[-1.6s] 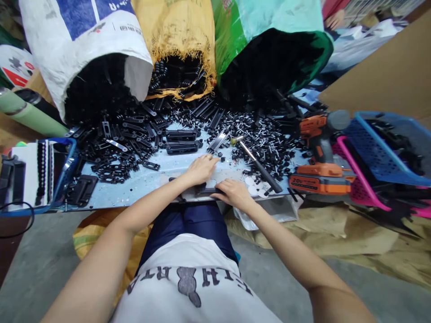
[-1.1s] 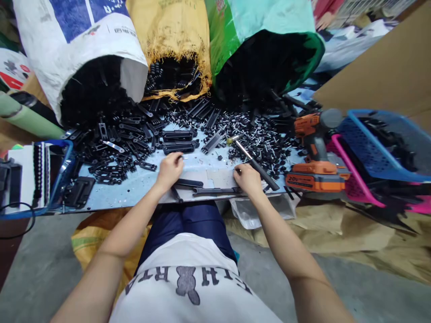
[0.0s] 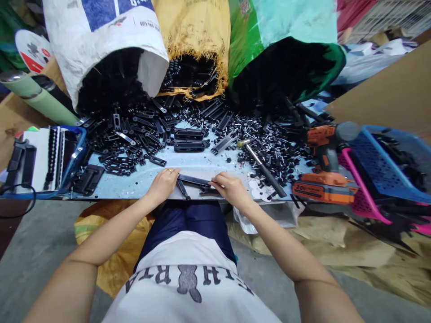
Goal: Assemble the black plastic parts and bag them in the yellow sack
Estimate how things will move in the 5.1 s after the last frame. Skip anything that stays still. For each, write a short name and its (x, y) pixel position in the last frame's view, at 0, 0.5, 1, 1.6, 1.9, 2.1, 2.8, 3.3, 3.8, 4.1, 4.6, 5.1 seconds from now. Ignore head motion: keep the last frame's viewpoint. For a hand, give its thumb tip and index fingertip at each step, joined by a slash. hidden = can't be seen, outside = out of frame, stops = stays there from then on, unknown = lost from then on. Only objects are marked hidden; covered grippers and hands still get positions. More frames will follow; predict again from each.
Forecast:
black plastic channel housing: (195, 180) (195, 181) (205, 189) (218, 189) (194, 155) (190, 155) stops
black plastic channel housing: (223, 144) (223, 144) (223, 144) (223, 144) (220, 146) (226, 136) (223, 148) (193, 183) (219, 159) (204, 175) (203, 177) (196, 178)
long black plastic strip: (213, 191) (213, 191) (225, 192) hidden hidden hidden hidden hidden hidden hidden hidden hidden
short black plastic link: (158, 161) (158, 161) (158, 161) (158, 161) (158, 161) (160, 163) (170, 168) (159, 164) (167, 156) (183, 160) (188, 171) (187, 170)
left hand: (177, 176)/(181, 172) (181, 182)/(186, 175) (207, 190)/(197, 186) (215, 193)/(210, 171) (192, 155)/(192, 146) (160, 164)/(168, 157) (170, 170)/(171, 163) (162, 165)/(162, 157) (172, 161)/(171, 150) (187, 160)/(188, 155) (191, 173)/(194, 163) (186, 172)/(191, 163)
right hand: (211, 183)/(212, 185) (210, 184)/(208, 184) (225, 200)/(233, 194) (211, 161)/(204, 149) (227, 147)/(220, 140) (223, 144)/(222, 136) (220, 153)/(224, 143) (202, 187)/(201, 177) (224, 169)/(220, 161) (210, 178)/(210, 165) (203, 174)/(197, 161) (195, 182)/(191, 164)

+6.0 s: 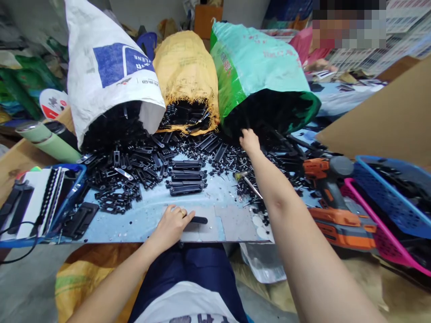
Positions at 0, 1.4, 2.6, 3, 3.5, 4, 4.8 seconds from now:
black plastic channel housing: (195, 220) (170, 223) (200, 218) (196, 217) (194, 217) (195, 219) (202, 236)
long black plastic strip: hidden (204, 230) (222, 231) (222, 231) (222, 231) (222, 231) (224, 245)
short black plastic link: hidden (195, 223) (187, 229) (183, 229) (183, 229) (181, 231) hidden
left hand: (182, 218)/(194, 211) (202, 238)/(197, 219) (191, 197)/(193, 196) (171, 211)/(178, 213) (178, 210)/(182, 210) (179, 214)/(183, 210) (207, 230)/(196, 230)
right hand: (241, 137)/(243, 129) (210, 234)/(214, 227) (239, 193)/(238, 192) (223, 212)/(223, 208) (215, 220)/(212, 221) (215, 231)/(209, 218) (228, 254)/(236, 245)

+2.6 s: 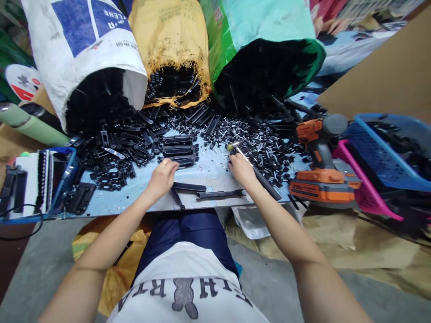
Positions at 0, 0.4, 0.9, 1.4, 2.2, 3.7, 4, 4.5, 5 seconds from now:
black plastic channel housing: (189, 188) (187, 187) (185, 188) (185, 189) (190, 202) (147, 181) stops
black plastic channel housing: (213, 125) (213, 125) (213, 125) (213, 125) (213, 125) (213, 166) (199, 191) (188, 190) (183, 182)
long black plastic strip: (220, 195) (220, 195) (220, 195) (220, 195) (211, 208) hidden hidden hidden hidden
short black plastic link: hidden hidden hidden hidden hidden (142, 160) (167, 197) (172, 187) (172, 182)
left hand: (179, 169)/(183, 169) (162, 184)/(170, 186) (169, 183)/(173, 183) (170, 186)/(174, 182) (194, 196)/(187, 199) (147, 169)/(144, 166) (162, 202)/(164, 202) (174, 190)/(176, 178) (172, 188)/(175, 176)
right hand: (230, 163)/(229, 163) (211, 180)/(212, 178) (204, 189)/(202, 191) (205, 199)/(199, 188) (213, 214)/(223, 207) (204, 167)/(201, 164) (201, 199)/(202, 185) (186, 184)/(180, 172) (181, 191)/(177, 173)

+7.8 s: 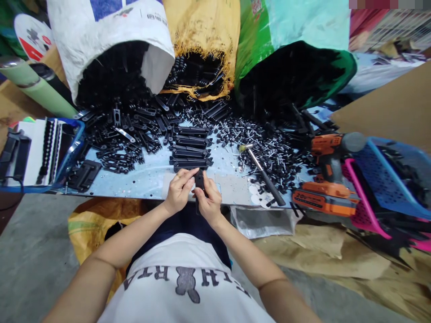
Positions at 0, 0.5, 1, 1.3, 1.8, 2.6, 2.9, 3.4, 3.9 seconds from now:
black plastic channel housing: (199, 183) (197, 187) (192, 182) (177, 184) (173, 186) (202, 182) (202, 182) (195, 180) (196, 181)
long black plastic strip: hidden hidden (255, 144) (214, 188) (206, 194) (224, 191) stops
short black plastic link: hidden hidden hidden hidden (197, 188) (190, 192) (190, 192) (185, 190) (185, 190)
left hand: (192, 179)/(199, 169) (185, 189)/(190, 175) (192, 177)/(190, 161) (204, 176)/(202, 167) (202, 200)/(198, 183) (229, 146)/(229, 148) (211, 153)/(210, 154) (179, 174)/(176, 178) (178, 178)/(183, 173)
right hand: (198, 188)/(202, 167) (247, 129)/(250, 124) (258, 155)/(256, 149) (216, 198)/(213, 188) (212, 198)/(215, 193) (232, 178)/(232, 175) (241, 165)/(242, 164) (243, 168)/(241, 165) (238, 165)/(236, 164)

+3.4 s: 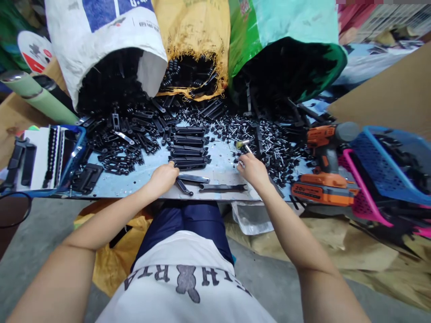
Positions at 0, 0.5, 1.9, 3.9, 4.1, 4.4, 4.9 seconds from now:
black plastic channel housing: (193, 179) (194, 179) (201, 194) hidden hidden hidden hidden
long black plastic strip: (223, 188) (223, 188) (217, 200) hidden hidden hidden hidden
orange and grey cordless drill: (328, 155) (328, 155) (328, 155) hidden hidden (243, 120) (188, 105)
left hand: (177, 173)/(175, 177) (177, 177)/(181, 172) (201, 196)/(193, 194) (199, 147)/(190, 137) (202, 153)/(191, 139) (209, 157)/(199, 141) (209, 158)/(199, 142)
right hand: (239, 164)/(238, 161) (235, 162)/(233, 161) (220, 204)/(228, 199) unknown

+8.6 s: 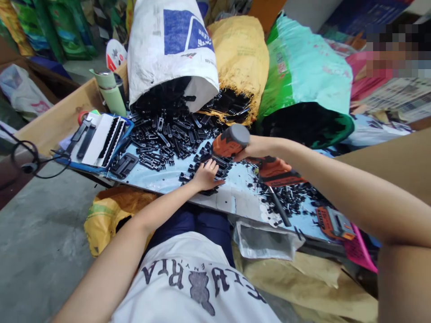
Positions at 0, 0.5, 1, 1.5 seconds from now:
orange and grey cordless drill: (251, 154) (258, 155) (265, 155) (263, 161)
left hand: (225, 180)/(220, 165) (221, 162)/(220, 153) (220, 161)/(220, 152) (224, 182)/(217, 168)

